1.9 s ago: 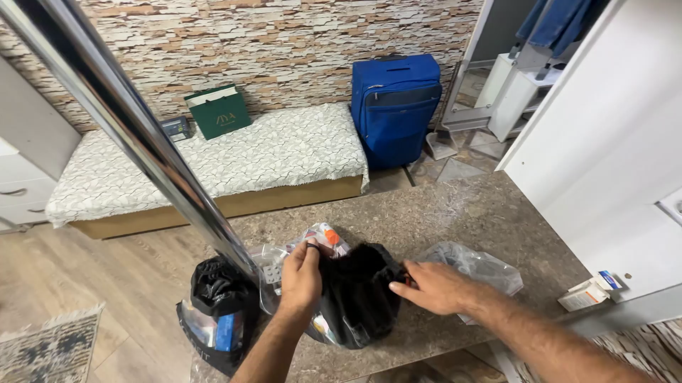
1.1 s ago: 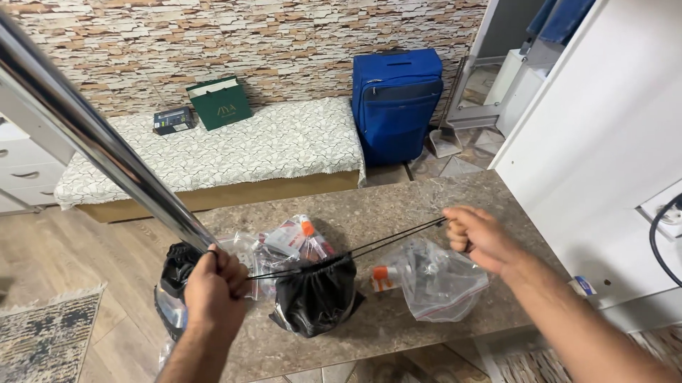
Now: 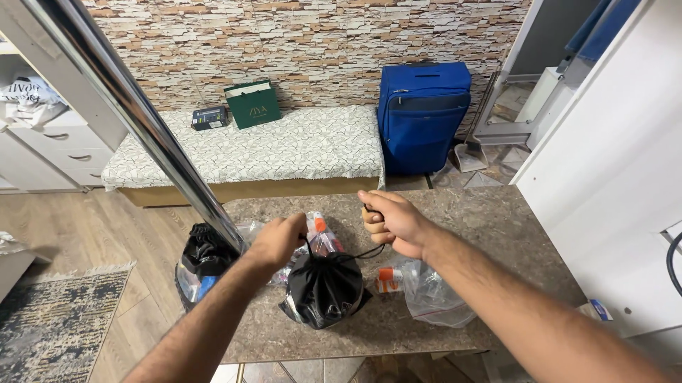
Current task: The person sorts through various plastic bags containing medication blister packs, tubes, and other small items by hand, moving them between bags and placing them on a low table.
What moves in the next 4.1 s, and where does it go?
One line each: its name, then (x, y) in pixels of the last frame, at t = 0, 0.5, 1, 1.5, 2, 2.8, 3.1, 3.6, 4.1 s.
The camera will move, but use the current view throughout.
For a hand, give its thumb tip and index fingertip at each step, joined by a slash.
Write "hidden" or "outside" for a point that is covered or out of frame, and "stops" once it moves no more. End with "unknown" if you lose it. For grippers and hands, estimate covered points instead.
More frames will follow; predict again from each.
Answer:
black drawstring bag with clear window: (325, 289) (326, 290) (325, 291) (329, 296) (340, 289) (355, 295) (382, 281) (372, 280) (480, 203)
clear zip bag full of blister packs: (309, 238) (309, 238) (309, 238) (309, 238) (309, 238) (309, 238) (296, 254) stops
left hand: (303, 218)/(303, 243) (295, 261)/(283, 270) (307, 226)/(304, 244) (327, 229)/(327, 232) (340, 265)/(334, 258) (267, 236)/(260, 229) (270, 286)/(253, 279) (279, 285)/(277, 289) (274, 281)/(271, 290)
right hand: (364, 192)/(375, 205) (408, 194)/(414, 202) (363, 210)/(358, 210) (333, 246)/(335, 254) (328, 259)/(334, 240) (380, 252)/(382, 246) (418, 235)/(420, 234) (406, 243)/(404, 236) (547, 191)/(553, 186)

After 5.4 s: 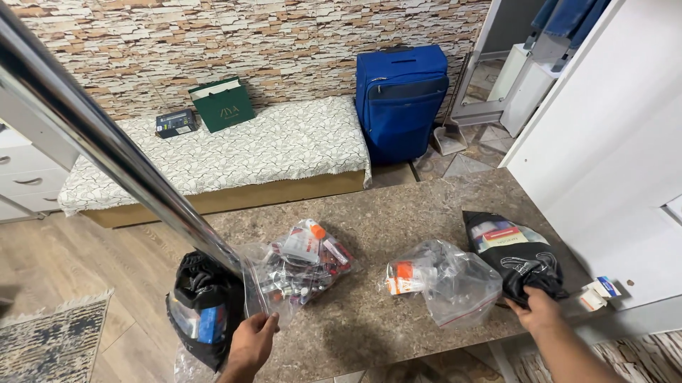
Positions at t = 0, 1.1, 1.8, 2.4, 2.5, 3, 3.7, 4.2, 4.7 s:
black drawstring bag with clear window: (516, 259) (495, 244) stops
clear zip bag full of blister packs: (298, 270) (259, 283) (261, 282) (293, 278) (295, 276) (302, 268) (311, 262) stops
left hand: (275, 315)/(274, 326) (275, 258)/(270, 262) (241, 256)/(230, 244) (299, 277)/(293, 265) (296, 267)/(296, 265) (258, 239)/(272, 251) (262, 241)/(263, 238) (271, 244)/(272, 243) (290, 239)/(288, 236)
right hand: (524, 278)/(525, 275) (423, 248)/(433, 245) (355, 237)/(354, 237) (346, 239)/(343, 234) (344, 252)/(345, 230) (352, 228)/(349, 241) (355, 230)/(351, 233) (368, 216)/(367, 219) (310, 241)/(306, 225)

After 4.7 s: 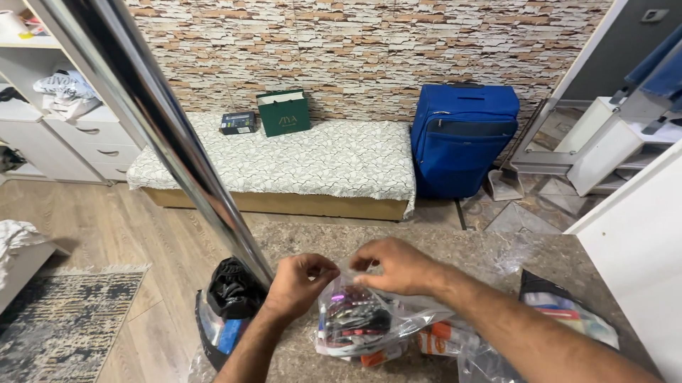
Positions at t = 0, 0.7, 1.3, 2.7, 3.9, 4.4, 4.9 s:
left hand: (335, 275)/(334, 271) (318, 267)/(318, 264) (319, 267)/(320, 267) (331, 259)/(329, 257) (338, 274)/(335, 272) (327, 279)/(324, 274) (340, 283)/(336, 281)
right hand: (356, 284)/(353, 263) (347, 264)/(351, 264) (335, 268)/(340, 265) (351, 264)/(356, 262) (363, 274)/(368, 272) (367, 277)/(372, 276) (368, 279)/(372, 276)

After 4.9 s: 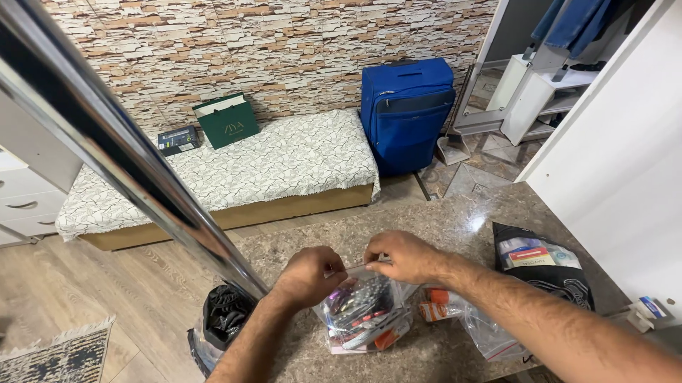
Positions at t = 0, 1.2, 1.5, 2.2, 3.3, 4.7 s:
left hand: (344, 283)/(339, 282) (355, 275)/(355, 278) (366, 275)/(368, 279) (350, 282)/(347, 277) (354, 273)/(350, 273) (345, 281)/(342, 279)
right hand: (369, 271)/(372, 267) (373, 324)/(419, 270) (355, 304)/(360, 281) (354, 312)/(362, 294) (351, 303)/(360, 293) (352, 298)/(370, 295)

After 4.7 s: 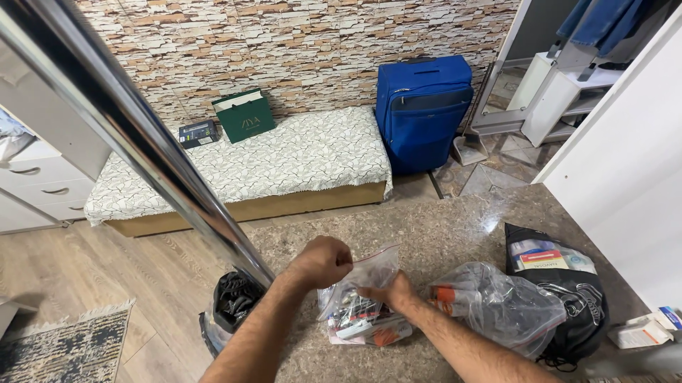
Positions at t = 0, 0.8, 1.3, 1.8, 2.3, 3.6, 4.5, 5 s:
left hand: (349, 270)/(347, 269) (360, 276)/(360, 273) (367, 274)/(367, 270) (367, 271)/(365, 270) (359, 275)/(357, 270) (354, 274)/(349, 274) (354, 285)/(349, 274) (345, 273)/(347, 272)
right hand: (357, 290)/(375, 288) (355, 296)/(370, 280) (356, 297)/(367, 279) (357, 295)/(373, 281) (358, 291)/(375, 281) (361, 291)/(380, 285) (355, 297)/(357, 283) (343, 311)/(348, 286)

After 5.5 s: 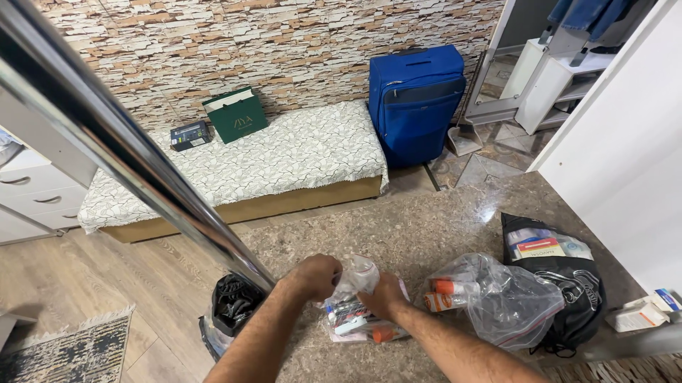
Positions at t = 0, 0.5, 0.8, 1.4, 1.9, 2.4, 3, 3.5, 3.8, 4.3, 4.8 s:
left hand: (325, 288)/(332, 287) (375, 272)/(374, 268) (373, 268)/(370, 264) (370, 272)/(366, 268) (372, 263)/(363, 264) (374, 265)/(369, 262) (370, 262)/(363, 263) (369, 264)/(365, 263) (371, 264)/(363, 264) (368, 265)/(364, 263) (359, 268)/(363, 265)
right hand: (360, 292)/(360, 291) (349, 303)/(353, 282) (348, 304)/(350, 283) (352, 303)/(357, 281) (353, 303)/(357, 279) (352, 301)/(354, 278) (353, 300)/(355, 275) (353, 301)/(356, 279) (353, 299)/(357, 274) (359, 299)/(359, 275) (379, 270)/(373, 254)

